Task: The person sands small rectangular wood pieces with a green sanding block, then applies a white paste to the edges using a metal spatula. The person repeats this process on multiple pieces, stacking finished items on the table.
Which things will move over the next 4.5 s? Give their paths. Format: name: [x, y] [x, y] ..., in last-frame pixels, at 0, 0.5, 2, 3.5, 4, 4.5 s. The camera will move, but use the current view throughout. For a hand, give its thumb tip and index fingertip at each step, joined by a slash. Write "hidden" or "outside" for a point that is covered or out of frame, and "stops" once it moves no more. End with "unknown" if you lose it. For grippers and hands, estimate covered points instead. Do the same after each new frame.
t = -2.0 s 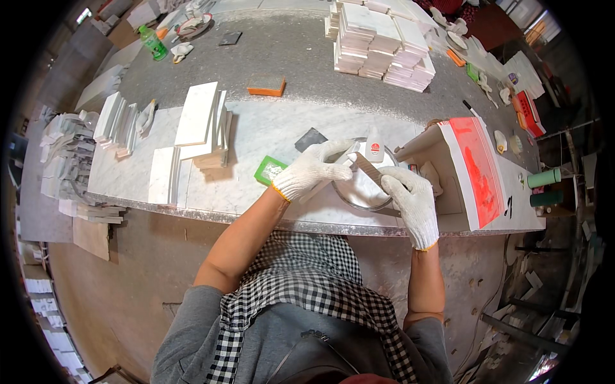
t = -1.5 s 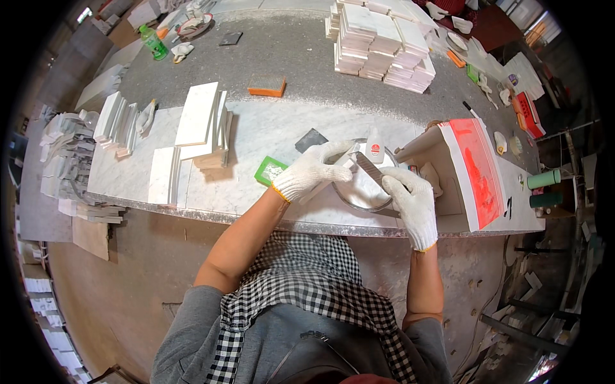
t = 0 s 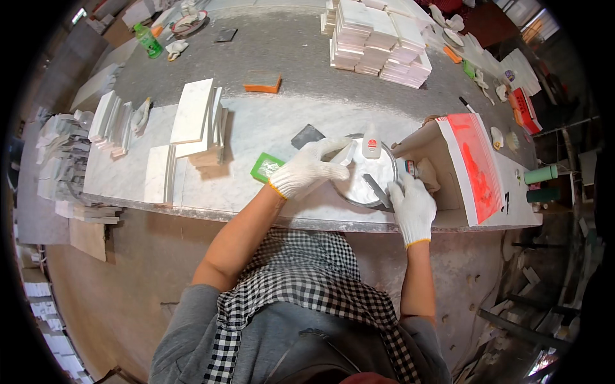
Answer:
white rectangular tile: [325, 170] [330, 170] [337, 166] stops
small glue bottle with red label: [372, 144] [374, 143] [385, 186] stops
right hand: [392, 185]/[398, 179] [370, 137]/[383, 135] [382, 189]/[386, 180] stops

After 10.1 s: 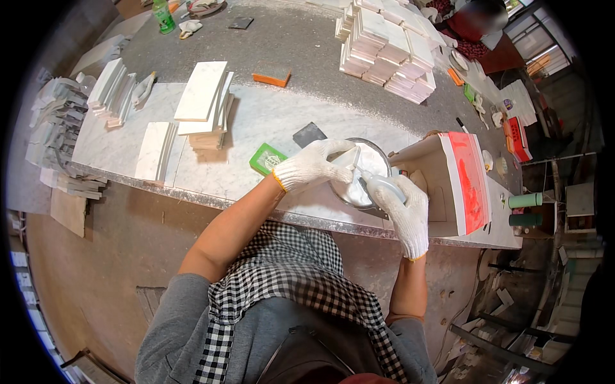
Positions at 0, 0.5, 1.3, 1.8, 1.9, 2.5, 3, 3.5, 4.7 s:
flat metal spatula blade: hidden hidden [369, 193] [369, 193] [369, 192] [374, 189] [369, 179] stops
small glue bottle with red label: [383, 185] [386, 188] [370, 154] stops
right hand: [379, 189]/[380, 187] [381, 192]/[380, 188] [370, 154]/[373, 151] [377, 197]/[387, 186] [374, 200]/[383, 190] [382, 196]/[377, 191] [377, 190]/[372, 181] [379, 188]/[377, 179] [380, 192]/[378, 184]

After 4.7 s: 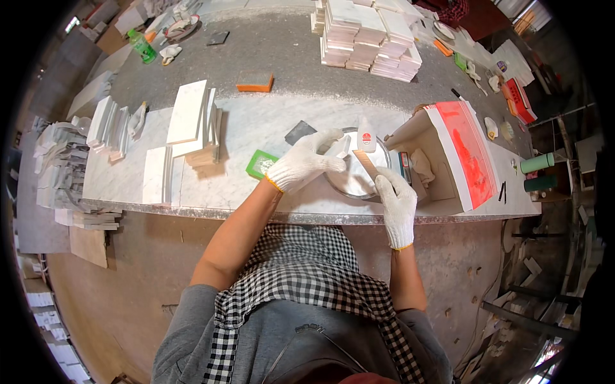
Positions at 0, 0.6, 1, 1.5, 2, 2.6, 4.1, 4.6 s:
white rectangular tile: [327, 156] [328, 157] [327, 163] [307, 159] [271, 155] [218, 202] [240, 191] [239, 191]
flat metal spatula blade: [368, 166] [363, 178] [372, 181] [372, 183] [371, 181] [275, 196] [271, 184] [263, 176]
left hand: [348, 170]/[346, 136] [349, 170]/[345, 136] [353, 170]/[341, 138] [347, 163]/[332, 134] [307, 163]/[273, 126] [245, 207]/[216, 178] [267, 206]/[252, 171] [265, 204]/[251, 172]
right hand: [380, 179]/[377, 171] [376, 187]/[377, 183] [382, 190]/[382, 186] [383, 192]/[383, 187] [380, 194]/[381, 188] [291, 199]/[294, 197] [285, 191]/[287, 190] [271, 183]/[272, 183]

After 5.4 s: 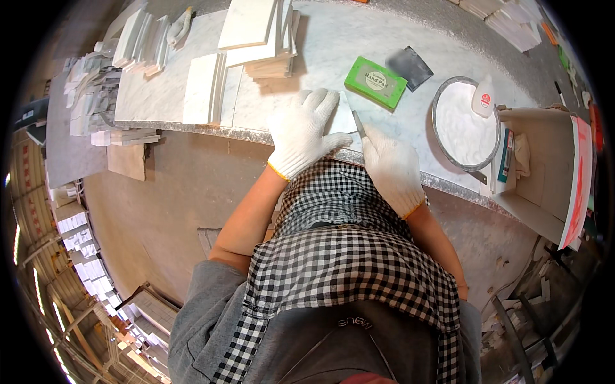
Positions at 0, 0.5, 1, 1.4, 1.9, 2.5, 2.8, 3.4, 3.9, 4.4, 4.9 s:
white rectangular tile: [316, 116] [316, 115] [318, 115] [317, 116] [318, 132] [316, 147] [315, 144] [321, 149] stops
flat metal spatula blade: [360, 127] [362, 133] [366, 123] [369, 120] [358, 116] [347, 132] [344, 139] [348, 130] [348, 135] [351, 141] [349, 144]
left hand: [346, 139]/[335, 95] [347, 139]/[335, 96] [346, 140]/[335, 96] [343, 145]/[331, 91] [336, 161]/[333, 106] [339, 177]/[329, 115] [338, 177]/[327, 116] [345, 183]/[341, 119] [344, 180]/[339, 116] stops
right hand: [367, 140]/[363, 131] [370, 146]/[368, 138] [378, 133]/[383, 136] [383, 129]/[384, 130] [368, 134]/[363, 126] [358, 143]/[352, 155] [359, 148]/[349, 156] [363, 141]/[351, 149] [361, 147]/[350, 154] [364, 151]/[351, 159] [365, 156]/[351, 162]

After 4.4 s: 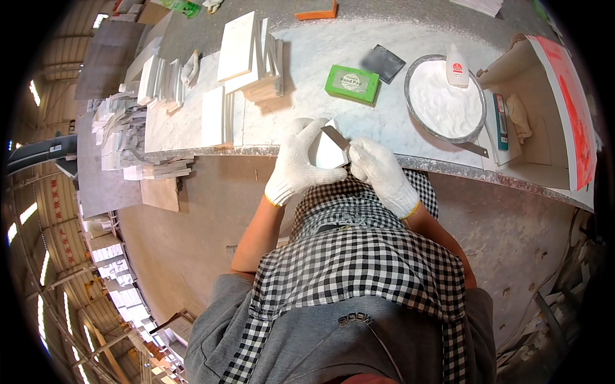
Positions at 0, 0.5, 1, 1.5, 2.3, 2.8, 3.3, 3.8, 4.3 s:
white rectangular tile: [314, 150] [313, 149] [312, 134] [313, 120] stops
flat metal spatula blade: [338, 139] [338, 143] [359, 121] [355, 125] [352, 124] [354, 125] [350, 122] [350, 122] [371, 133]
left hand: [343, 174]/[326, 119] [341, 172]/[325, 118] [339, 154]/[317, 110] [342, 140]/[319, 97] [338, 125]/[346, 105] [340, 125]/[347, 107] [340, 123]/[343, 103] [340, 125]/[343, 101] [338, 144]/[321, 101]
right hand: [351, 146]/[343, 156] [354, 150]/[344, 159] [367, 134]/[363, 136] [364, 140]/[365, 134] [361, 136]/[363, 137] [362, 137]/[365, 138] [357, 134]/[362, 132] [357, 135]/[363, 137] [380, 149]/[381, 146]

